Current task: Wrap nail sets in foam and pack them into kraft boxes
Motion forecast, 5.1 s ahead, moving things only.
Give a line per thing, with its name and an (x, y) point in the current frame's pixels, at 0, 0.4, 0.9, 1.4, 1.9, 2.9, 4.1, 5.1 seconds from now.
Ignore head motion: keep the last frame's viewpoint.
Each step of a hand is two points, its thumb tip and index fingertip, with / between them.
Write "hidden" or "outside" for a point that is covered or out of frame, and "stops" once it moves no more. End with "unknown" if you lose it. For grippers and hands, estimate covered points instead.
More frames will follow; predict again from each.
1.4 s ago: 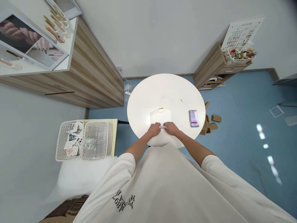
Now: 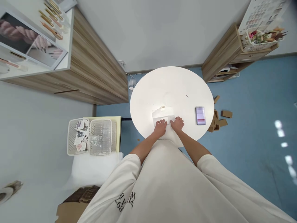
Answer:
left hand: (163, 129)/(167, 122) (162, 130)/(166, 124) (160, 129)/(164, 121) (155, 123)/(152, 121) (158, 122)/(155, 119) unknown
right hand: (172, 121)/(175, 119) (172, 121)/(174, 119) (166, 123)/(165, 120) (165, 124)/(164, 120) (167, 125)/(164, 120) (168, 125)/(164, 121) (168, 128)/(165, 125) (167, 118)/(164, 115)

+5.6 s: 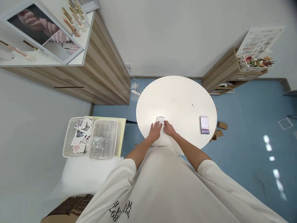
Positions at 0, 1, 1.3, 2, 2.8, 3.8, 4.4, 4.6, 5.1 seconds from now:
white foam-wrapped nail set: (161, 120) (147, 117) stops
brown kraft mailer box: (65, 221) (65, 221) (65, 221) (65, 221) (79, 205) (67, 215) (80, 179) (113, 157) (167, 137)
left hand: (158, 132)/(162, 123) (149, 131)/(151, 122) (154, 141)/(154, 131) (151, 177)/(148, 167) outside outside outside (123, 218)/(117, 207) (173, 171)/(173, 160)
right hand: (166, 127)/(164, 121) (161, 129)/(160, 124) (167, 137)/(165, 131) (160, 165)/(156, 160) outside outside outside/(77, 222) (129, 195)/(119, 187) (182, 159)/(177, 150)

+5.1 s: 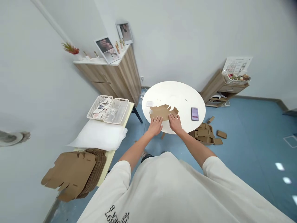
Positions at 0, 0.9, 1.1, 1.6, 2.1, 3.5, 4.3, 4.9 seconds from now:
brown kraft mailer box: (162, 113) (168, 112) stops
left hand: (162, 126)/(163, 118) (161, 118)/(165, 115) (160, 117)/(164, 115) (162, 117)/(165, 115) (164, 115)/(167, 113) (164, 114)/(166, 113) (159, 112)/(157, 109) (162, 114)/(161, 111)
right hand: (170, 121)/(167, 114) (170, 119)/(170, 116) (170, 118)/(170, 115) (169, 119)/(169, 115) (171, 114)/(170, 113) (168, 113)/(170, 107) (168, 115)/(170, 107) (168, 115)/(170, 107)

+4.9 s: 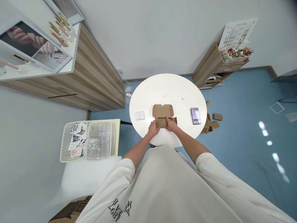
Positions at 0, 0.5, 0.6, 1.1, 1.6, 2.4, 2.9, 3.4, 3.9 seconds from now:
right hand: (166, 128)/(167, 116) (167, 128)/(167, 116) (167, 129)/(167, 116) (166, 128)/(167, 116) (174, 127)/(175, 118) (170, 125)/(171, 117) (169, 127)/(170, 127) (168, 127)/(169, 123) (169, 128)/(166, 117)

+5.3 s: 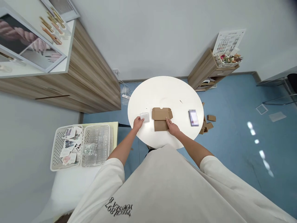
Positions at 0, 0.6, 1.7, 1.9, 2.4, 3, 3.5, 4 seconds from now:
white foam-wrapped nail set: (145, 117) (164, 125) (163, 125) (163, 125) (163, 125) hidden hidden hidden
left hand: (144, 119)/(143, 119) (163, 126)/(161, 123) (155, 117)/(154, 115) (155, 117)/(156, 115) (151, 111)/(155, 114) (157, 125)/(157, 124) (157, 132)/(156, 125) (156, 122)/(154, 117)
right hand: (169, 130)/(166, 118) (169, 130)/(167, 118) (171, 119)/(174, 114) (170, 118)/(170, 115) (179, 112)/(172, 113) (170, 124)/(169, 123) (170, 130)/(169, 126) (172, 124)/(172, 117)

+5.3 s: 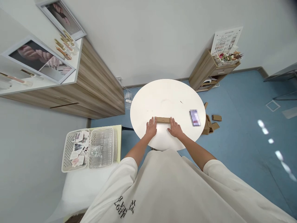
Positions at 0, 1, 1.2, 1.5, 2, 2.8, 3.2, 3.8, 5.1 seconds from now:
brown kraft mailer box: (162, 120) (162, 127) (162, 127) (163, 127) (167, 125) (210, 126) (232, 121) (225, 129) hidden
left hand: (157, 128)/(157, 118) (155, 136)/(156, 130) (155, 135)/(156, 129) (157, 134)/(157, 128) (161, 132)/(162, 126) (206, 133)/(208, 128) (228, 129)/(228, 123) (222, 130)/(222, 125) (168, 143)/(168, 137)
right hand: (167, 128)/(170, 119) (170, 134)/(169, 129) (169, 134)/(169, 128) (167, 133)/(169, 127) (173, 133)/(173, 128) (220, 133)/(218, 129) (240, 129)/(241, 124) (230, 133)/(228, 129) (181, 140)/(178, 136)

